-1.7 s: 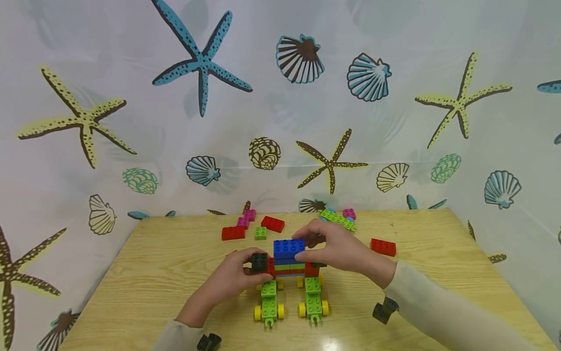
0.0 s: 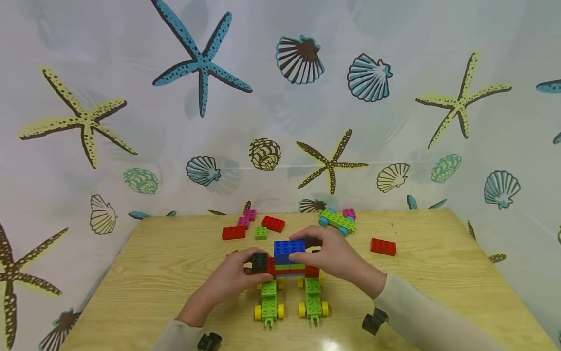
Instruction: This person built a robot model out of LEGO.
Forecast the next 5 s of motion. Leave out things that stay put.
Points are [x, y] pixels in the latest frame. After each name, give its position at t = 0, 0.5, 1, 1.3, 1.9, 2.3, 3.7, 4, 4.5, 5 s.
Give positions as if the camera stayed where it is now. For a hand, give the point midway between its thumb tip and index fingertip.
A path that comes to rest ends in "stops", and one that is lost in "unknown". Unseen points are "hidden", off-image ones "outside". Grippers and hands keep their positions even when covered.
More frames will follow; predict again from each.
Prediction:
right hand: [274, 240] [277, 242] [282, 240] [281, 241] [282, 241] [282, 243] [310, 236] [340, 229] [360, 232] [362, 237]

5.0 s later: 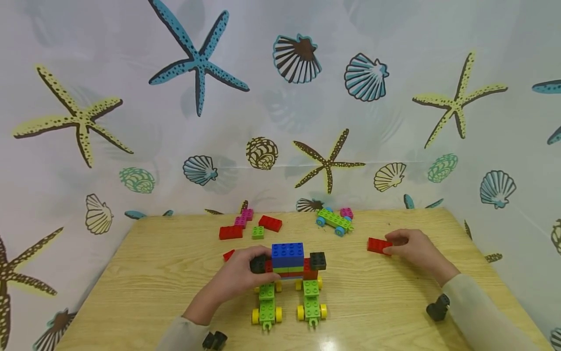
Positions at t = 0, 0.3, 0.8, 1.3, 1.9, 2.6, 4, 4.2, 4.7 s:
LEGO robot model with green legs and yellow wheels: [288, 278] [289, 278] [292, 275] [307, 268] [313, 265] stops
long red LEGO brick: [380, 246] [380, 245] [378, 244] [358, 233] [338, 231] [330, 233] [332, 241] stops
left hand: [266, 258] [266, 258] [270, 255] [282, 248] [287, 245] [287, 245] stops
right hand: [359, 237] [359, 238] [358, 237] [339, 226] [322, 223] [314, 226] [303, 231] stops

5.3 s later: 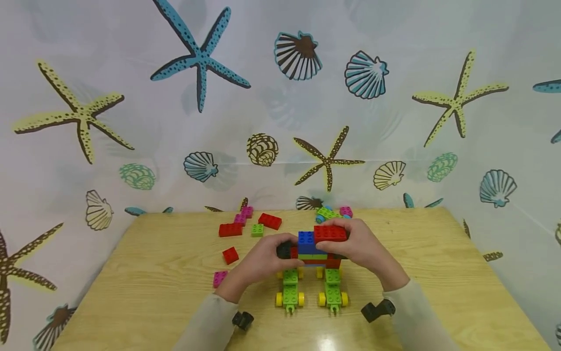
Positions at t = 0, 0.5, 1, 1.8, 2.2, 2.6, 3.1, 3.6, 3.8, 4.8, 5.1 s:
LEGO robot model with green legs and yellow wheels: [313, 265] [333, 261] [337, 259] [337, 260] [337, 260] [336, 261] [337, 260] [329, 262] [325, 263] [316, 267] [317, 267]
long red LEGO brick: [330, 233] [352, 230] [357, 230] [357, 230] [357, 231] [357, 231] [358, 230] [348, 231] [343, 232] [332, 234] [331, 234]
long red LEGO brick: [270, 221] [270, 221] [271, 221] [272, 225] [271, 224] [271, 225] [274, 220] [284, 223] [289, 223] [301, 235] [300, 235]
left hand: [288, 245] [266, 228] [257, 209] [259, 218] [257, 219] [258, 219] [260, 214] [267, 219] [270, 219] [282, 230] [282, 230]
right hand: [300, 230] [321, 226] [325, 226] [325, 227] [324, 227] [325, 227] [325, 226] [317, 228] [313, 228] [302, 230] [297, 225]

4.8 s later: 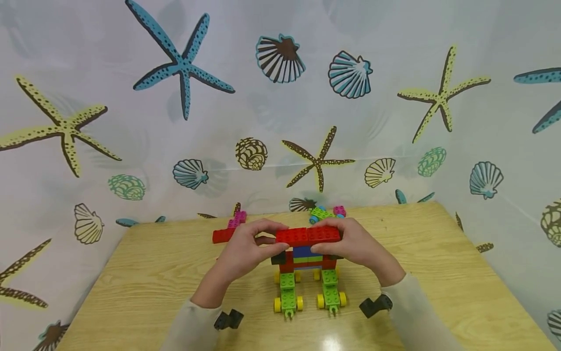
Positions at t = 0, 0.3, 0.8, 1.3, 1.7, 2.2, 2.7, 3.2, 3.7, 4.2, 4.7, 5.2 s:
LEGO robot model with green legs and yellow wheels: [309, 268] [309, 268] [309, 268] [309, 269] [309, 269] [309, 268] [310, 269] [310, 270] [310, 271] [304, 272] [294, 274] [249, 281]
long red LEGO brick: [323, 234] [322, 235] [320, 234] [320, 235] [320, 236] [325, 234] [325, 236] [325, 237] [325, 238] [318, 239] [308, 242] [260, 247]
long red LEGO brick: [292, 237] [291, 237] [291, 237] [292, 238] [291, 238] [292, 237] [294, 240] [294, 241] [293, 242] [287, 243] [275, 246] [227, 252]
left hand: [273, 232] [273, 232] [273, 233] [274, 233] [273, 233] [275, 233] [282, 238] [282, 239] [283, 241] [278, 243] [267, 244] [222, 250]
right hand: [293, 232] [288, 227] [286, 231] [286, 232] [286, 232] [290, 231] [302, 231] [303, 234] [303, 235] [297, 236] [294, 223] [249, 217]

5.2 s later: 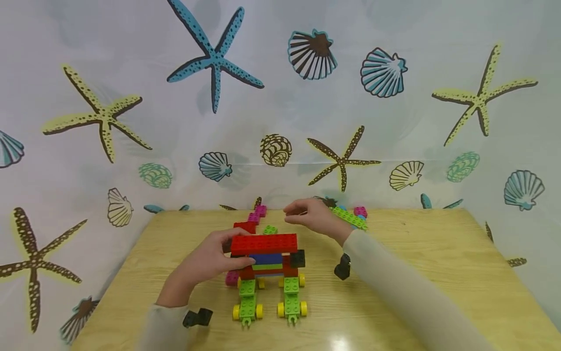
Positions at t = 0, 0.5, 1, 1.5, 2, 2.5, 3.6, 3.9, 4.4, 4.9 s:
LEGO robot model with green legs and yellow wheels: [268, 275] [224, 275] [222, 273] [222, 273] [225, 272] [258, 265] [328, 269] stops
long red LEGO brick: [280, 243] [235, 243] [231, 241] [231, 241] [234, 240] [267, 232] [345, 239] stops
long red LEGO brick: [248, 245] [201, 246] [198, 244] [197, 244] [201, 243] [236, 235] [309, 239] stops
long red LEGO brick: [245, 227] [244, 227] [246, 228] [249, 228] [256, 222] [286, 215] [330, 227] stops
left hand: [244, 243] [202, 244] [200, 243] [200, 243] [204, 242] [234, 233] [302, 237] stops
right hand: [269, 212] [239, 220] [238, 225] [241, 227] [248, 218] [276, 211] [318, 220] stops

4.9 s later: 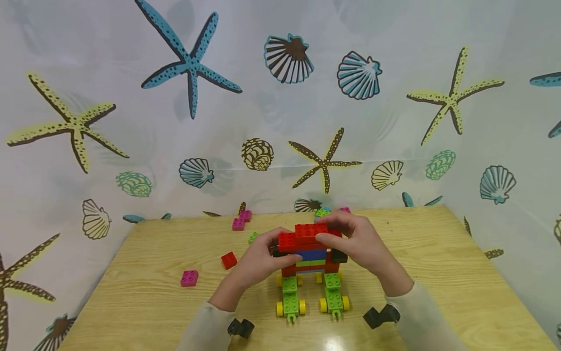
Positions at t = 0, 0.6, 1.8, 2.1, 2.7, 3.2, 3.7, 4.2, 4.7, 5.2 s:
left hand: [286, 240] [285, 241] [285, 241] [285, 243] [284, 244] [287, 243] [290, 236] [280, 244] [207, 241] [187, 260]
right hand: [299, 225] [296, 227] [293, 227] [293, 229] [292, 228] [281, 222] [274, 220] [276, 225] [275, 232] [284, 236]

